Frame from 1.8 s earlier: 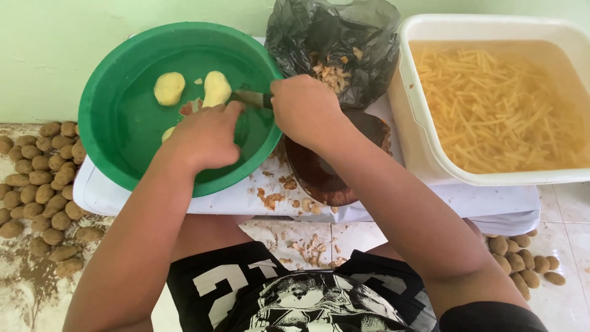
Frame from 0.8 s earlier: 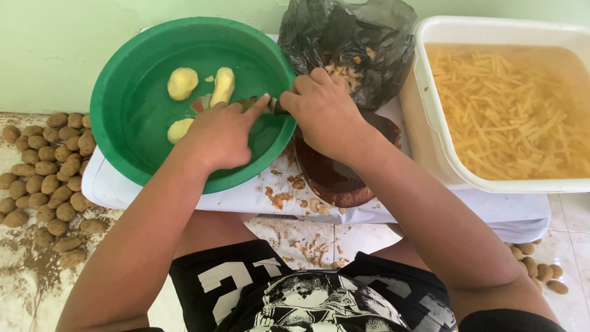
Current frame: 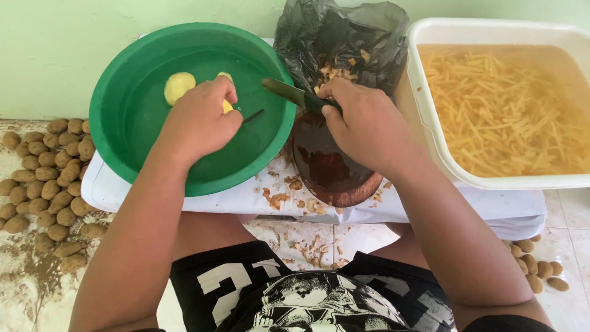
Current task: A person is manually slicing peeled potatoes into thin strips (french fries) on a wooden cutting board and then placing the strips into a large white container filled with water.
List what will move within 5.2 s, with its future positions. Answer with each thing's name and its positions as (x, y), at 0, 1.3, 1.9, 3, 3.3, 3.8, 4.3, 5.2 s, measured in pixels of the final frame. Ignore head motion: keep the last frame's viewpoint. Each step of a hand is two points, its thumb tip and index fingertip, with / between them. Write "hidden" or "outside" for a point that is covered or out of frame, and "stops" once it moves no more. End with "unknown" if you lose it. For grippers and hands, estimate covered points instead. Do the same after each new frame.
black-handled kitchen knife: (304, 100) (396, 165) (380, 174) (374, 176) (377, 177) (375, 176) (364, 186) (374, 178)
peeled potato: (224, 107) (348, 151) stops
left hand: (230, 116)/(231, 105) (351, 168)/(354, 140) (351, 166)/(353, 147) stops
right hand: (326, 111)/(320, 100) (406, 215)/(417, 178) (393, 221)/(396, 187) (386, 221)/(389, 186) (390, 224)/(393, 190) (387, 227)/(391, 191) (374, 238)/(377, 197) (387, 230)/(391, 194)

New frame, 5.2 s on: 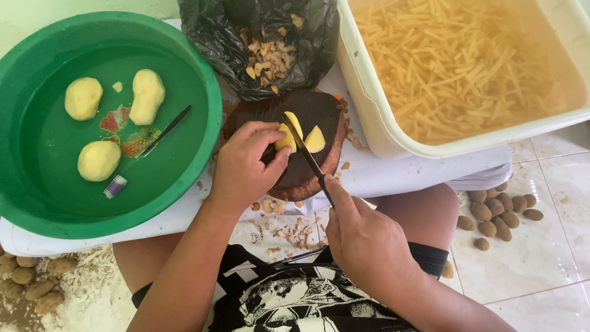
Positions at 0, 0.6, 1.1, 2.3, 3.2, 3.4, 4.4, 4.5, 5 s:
black-handled kitchen knife: (313, 164) (311, 169) (311, 170) (305, 164) (303, 165) (306, 170) (316, 161) (318, 161) (301, 166)
left hand: (284, 153)/(281, 136) (284, 154)/(280, 138) (281, 153)/(279, 139) (280, 155)/(277, 142) (278, 151)/(275, 141) (277, 151)/(274, 141) (276, 150)/(282, 135) (277, 152)/(282, 134) (276, 155)/(271, 145)
right hand: (336, 216)/(333, 178) (333, 221)/(329, 182) (333, 218)/(332, 180) (326, 215)/(324, 176) (323, 216)/(322, 178) (326, 221)/(326, 184) (337, 211)/(337, 172) (339, 212)/(340, 170) (327, 217)/(323, 179)

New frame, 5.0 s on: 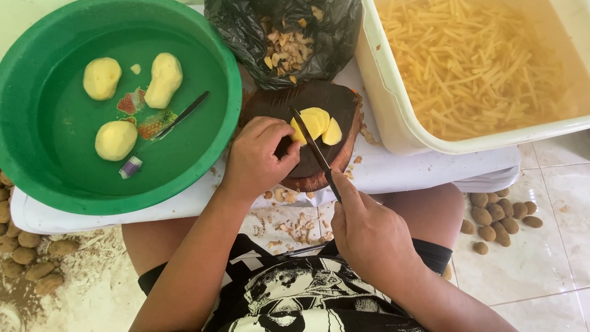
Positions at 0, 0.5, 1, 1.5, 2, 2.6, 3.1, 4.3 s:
black-handled kitchen knife: (319, 157) (316, 166) (321, 168) (319, 167) (321, 162) (320, 171) (311, 167) (309, 172)
peeled potato: (297, 132) (296, 132) (293, 135) (291, 138) (289, 141) stops
left hand: (294, 145)/(291, 135) (291, 143)/(291, 134) (291, 147)/(295, 128) (289, 151)/(293, 127) (276, 150)/(287, 152) (286, 150)/(285, 148) (282, 151)/(286, 142) (280, 152)/(285, 127)
right hand: (343, 208)/(340, 171) (333, 220)/(333, 178) (341, 208)/(338, 173) (338, 208)/(335, 171) (345, 199)/(337, 169) (345, 217)/(340, 177) (332, 214)/(330, 176) (335, 217)/(323, 180)

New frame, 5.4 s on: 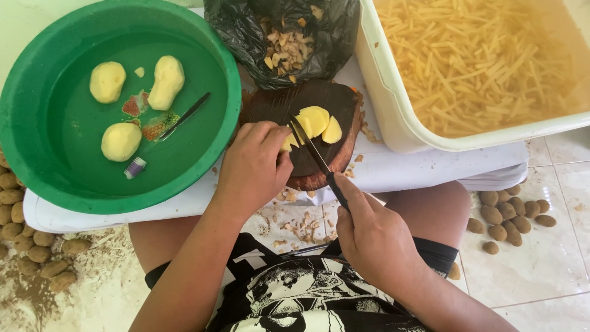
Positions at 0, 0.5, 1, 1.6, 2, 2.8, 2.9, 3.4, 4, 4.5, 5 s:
black-handled kitchen knife: (322, 163) (309, 162) (315, 154) (305, 164) (306, 166) (305, 167) (304, 167) (309, 167) (318, 165) (320, 160) (317, 158)
left hand: (281, 153)/(288, 131) (282, 154)/(282, 139) (280, 154)/(281, 141) (279, 153)/(280, 142) (280, 154)/(280, 143) (280, 154)/(280, 144) (281, 155)/(281, 144) (280, 154)/(277, 138) (280, 151)/(288, 130) (280, 150)/(286, 134) (280, 155)/(287, 135)
right hand: (346, 214)/(342, 176) (328, 212)/(325, 173) (337, 204)/(332, 168) (330, 214)/(325, 176) (328, 216)/(324, 179) (327, 219)/(323, 181) (325, 220)/(322, 182) (335, 217)/(326, 179) (343, 212)/(338, 176) (346, 207)/(340, 172) (344, 205)/(336, 171)

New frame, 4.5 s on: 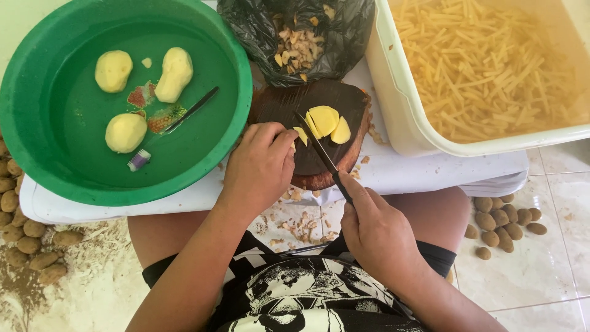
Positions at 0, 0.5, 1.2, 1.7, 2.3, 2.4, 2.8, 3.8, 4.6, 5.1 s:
black-handled kitchen knife: (327, 161) (324, 159) (323, 161) (323, 161) (323, 160) (323, 161) (323, 159) (314, 167) (320, 169) (317, 170)
left hand: (288, 150)/(294, 134) (287, 155)/(295, 135) (287, 156)/(295, 137) (287, 156)/(295, 137) (287, 157)/(296, 137) (288, 157)/(296, 137) (287, 155)/(295, 136) (288, 153)/(289, 147) stops
right hand: (352, 209)/(347, 174) (349, 207)/(344, 173) (350, 208)/(343, 172) (348, 207)/(343, 172) (350, 208)/(343, 173) (350, 207)/(343, 174) (351, 204)/(341, 173) (341, 213)/(334, 178) stops

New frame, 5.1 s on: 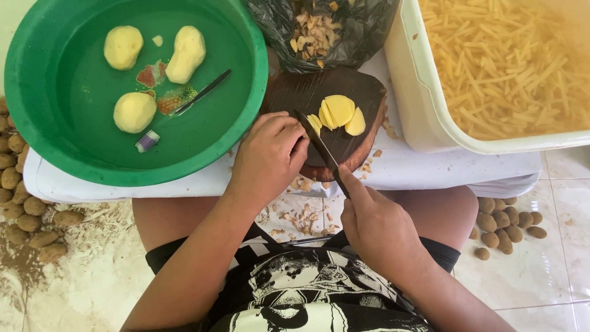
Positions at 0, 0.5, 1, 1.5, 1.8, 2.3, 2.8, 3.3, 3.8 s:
black-handled kitchen knife: (329, 160) (326, 159) (321, 160) (337, 161) (339, 161) (342, 162) (393, 134) (393, 134) (332, 162)
peeled potato: (305, 132) (303, 132) (305, 128) (310, 128) (311, 126) (305, 134) (316, 126) (315, 121) (315, 114)
stack of potato slices: (338, 110) (338, 110) (338, 110) (338, 110) (338, 110) (338, 110) (338, 110) (344, 108) (306, 122)
left hand: (302, 143)/(301, 136) (298, 143)/(298, 139) (298, 141)/(296, 139) (297, 139)/(303, 120) (299, 141)/(308, 120) (296, 151)/(307, 133) (303, 140)/(315, 134) (330, 99)/(333, 109) (289, 133)/(300, 121)
right hand: (350, 206)/(347, 167) (352, 204)/(347, 168) (345, 209)/(339, 170) (366, 211)/(348, 176) (368, 207)/(348, 175) (375, 209)/(354, 177) (412, 189)/(415, 155) (411, 178)/(413, 145) (352, 205)/(352, 173)

